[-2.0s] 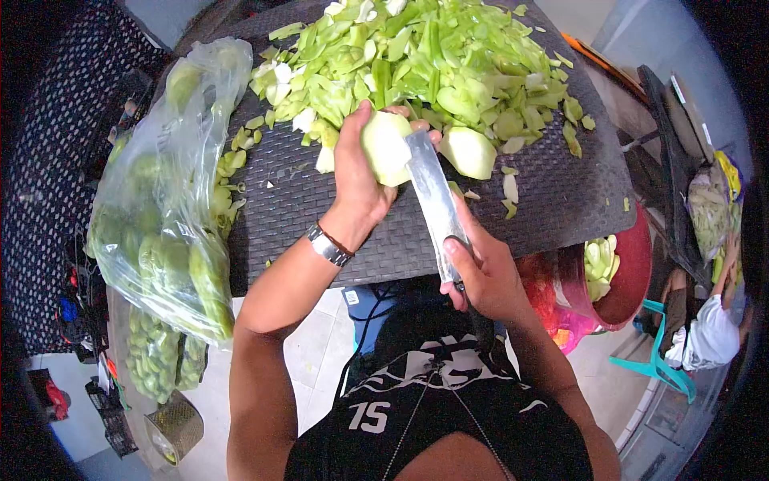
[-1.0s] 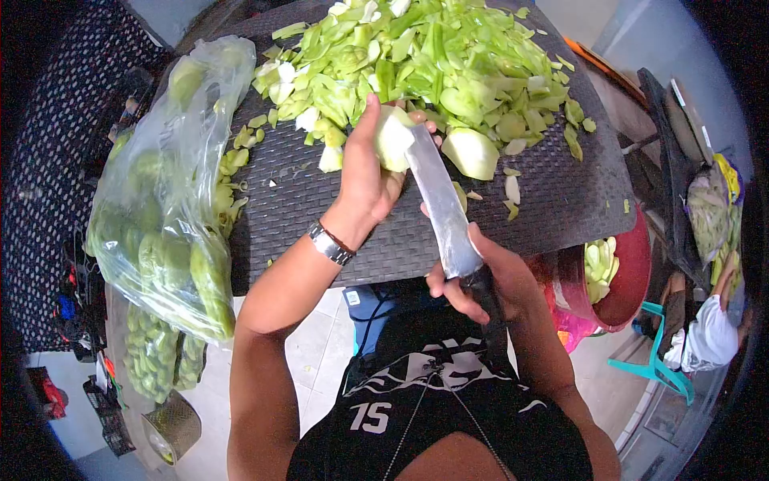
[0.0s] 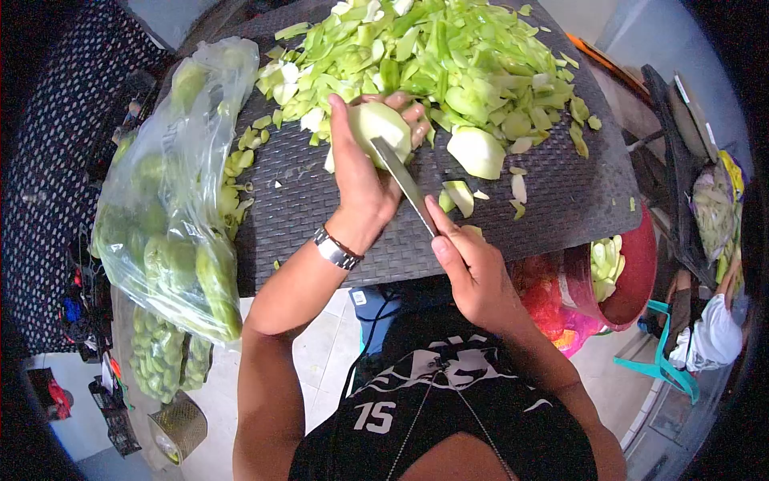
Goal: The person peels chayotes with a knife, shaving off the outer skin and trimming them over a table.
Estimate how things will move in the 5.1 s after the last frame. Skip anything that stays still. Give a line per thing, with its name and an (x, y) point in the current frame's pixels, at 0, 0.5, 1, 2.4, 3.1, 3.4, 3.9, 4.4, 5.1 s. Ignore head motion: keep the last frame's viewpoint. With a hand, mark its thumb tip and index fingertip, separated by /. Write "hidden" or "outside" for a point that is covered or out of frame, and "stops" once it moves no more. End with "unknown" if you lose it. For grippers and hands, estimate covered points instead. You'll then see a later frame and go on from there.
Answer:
kitchen knife with black handle: (429, 222) (441, 206) (473, 187) (534, 206) (563, 221) (559, 216) (533, 205) (504, 212) (467, 226)
peeled chayote half: (380, 132) (392, 137) (406, 145) hidden hidden hidden hidden hidden hidden
peeled chayote half: (476, 153) (476, 153) (476, 153) (476, 153) (503, 151) (474, 149) (441, 137) (386, 113) (413, 134)
left hand: (329, 99)/(381, 102) (359, 99)/(394, 102) (393, 114)/(415, 112) (527, 125)/(507, 105) (524, 159)/(511, 133) (498, 152)/(499, 139) (454, 144)/(444, 126) (365, 78)/(400, 82) (384, 85)/(434, 99)
right hand: (440, 244)/(433, 203) (445, 228)/(450, 182) (487, 196)/(471, 177) (557, 186)/(509, 186) (589, 205)/(543, 195) (582, 199)/(539, 192) (552, 193)/(509, 193) (517, 205)/(480, 204) (472, 242)/(472, 194)

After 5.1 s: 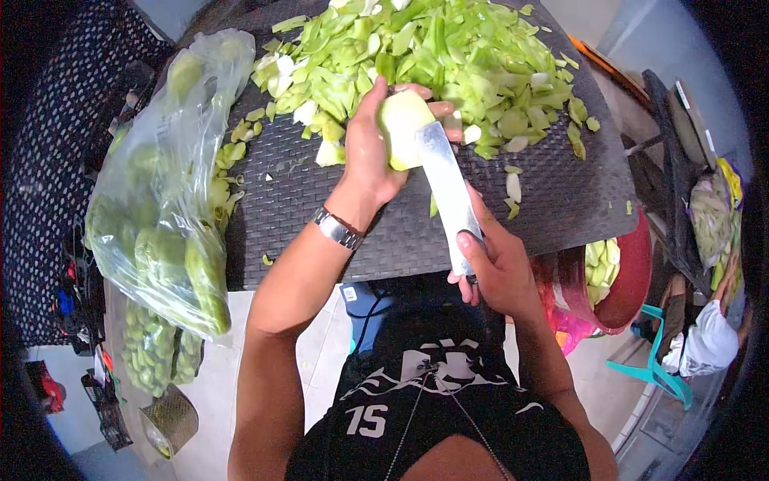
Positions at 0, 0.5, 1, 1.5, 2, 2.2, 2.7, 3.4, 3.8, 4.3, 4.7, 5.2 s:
kitchen knife with black handle: (459, 224) (460, 228) (453, 232) (467, 217) (444, 220) (443, 215) (448, 199) (492, 162) (515, 206) (521, 203) stops
peeled chayote half: (406, 129) (413, 135) (414, 135) (408, 134) (396, 127) (404, 127) (389, 131) (426, 147) (567, 143) hidden hidden hidden
left hand: (377, 78)/(428, 93) (389, 83)/(441, 103) (379, 83)/(436, 103) (372, 90)/(423, 102) (362, 89)/(402, 93) (368, 91)/(409, 93) (347, 87)/(401, 92) (422, 110)/(447, 119) (581, 122)/(574, 141) (551, 151)/(540, 144) (191, 87)/(191, 99) (230, 75)/(222, 66)
right hand: (464, 240)/(465, 191) (465, 241)/(462, 195) (459, 246)/(455, 203) (466, 235)/(465, 189) (447, 252)/(445, 205) (445, 244)/(445, 196) (445, 229)/(448, 184) (489, 185)/(500, 144) (514, 184)/(499, 185) (516, 186)/(505, 182) (510, 189)/(503, 184) (508, 190)/(504, 185)

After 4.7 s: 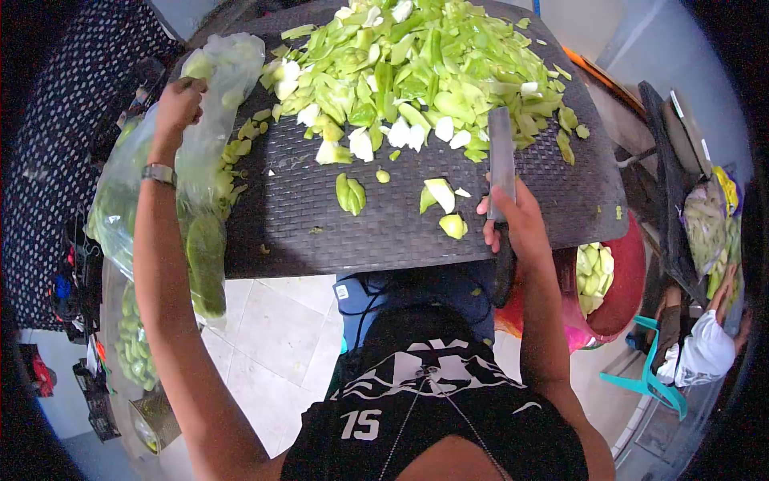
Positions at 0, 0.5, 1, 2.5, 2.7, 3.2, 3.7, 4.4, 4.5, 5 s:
kitchen knife with black handle: (502, 202) (504, 199) (506, 193) (510, 193) (511, 194) (490, 95) (439, 99) (437, 68) (437, 77) (398, 91)
whole green chayote: hidden hidden hidden hidden (215, 91) (234, 56) (409, 102) (403, 105) (387, 100) (382, 86)
clear plastic bag of chayotes: (166, 186) (171, 171) (172, 163) (167, 167) (169, 158) (176, 152) stops
left hand: (204, 84)/(203, 95) (241, 76)/(233, 67) (239, 66)/(237, 56) (220, 90)/(214, 89) (231, 77)/(234, 82) (242, 57)/(252, 41) (430, 130)/(424, 95) (424, 115)/(406, 96) (396, 90)/(396, 95) (353, 68)/(381, 71)
right hand: (496, 188)/(490, 184) (493, 189)/(490, 185) (496, 189)/(492, 181) (500, 192)/(495, 181) (500, 193)/(494, 182) (487, 135)/(490, 126) (431, 122)/(449, 76) (449, 73)/(454, 89) (453, 65)/(465, 86) (397, 112)/(421, 82)

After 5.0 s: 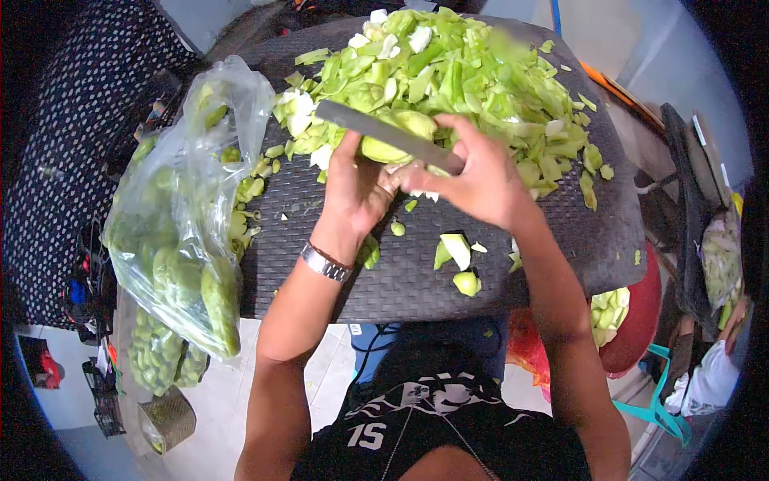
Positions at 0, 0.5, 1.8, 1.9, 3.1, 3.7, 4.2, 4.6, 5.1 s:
kitchen knife with black handle: (415, 146) (457, 118) (408, 147) (408, 144) (401, 171) (450, 124) (392, 175) (398, 171) (396, 140)
whole green chayote: (398, 137) (410, 158) (422, 164) (422, 163) (409, 152) (423, 154) (403, 147) (409, 151) (415, 159)
left hand: (365, 118)/(397, 118) (391, 140)/(409, 145) (394, 140)/(417, 161) (393, 140)/(416, 162) (421, 172)/(402, 137) (440, 185)/(428, 139) (430, 179)/(393, 134) (424, 186)/(406, 145) (423, 184)/(400, 137)
right hand: (413, 174)/(440, 133) (439, 168)/(447, 133) (418, 172)/(438, 131) (418, 165)/(438, 133) (414, 191)/(423, 124) (460, 126)/(488, 126) (404, 197)/(422, 123) (405, 191)/(427, 128) (399, 164)/(425, 131)

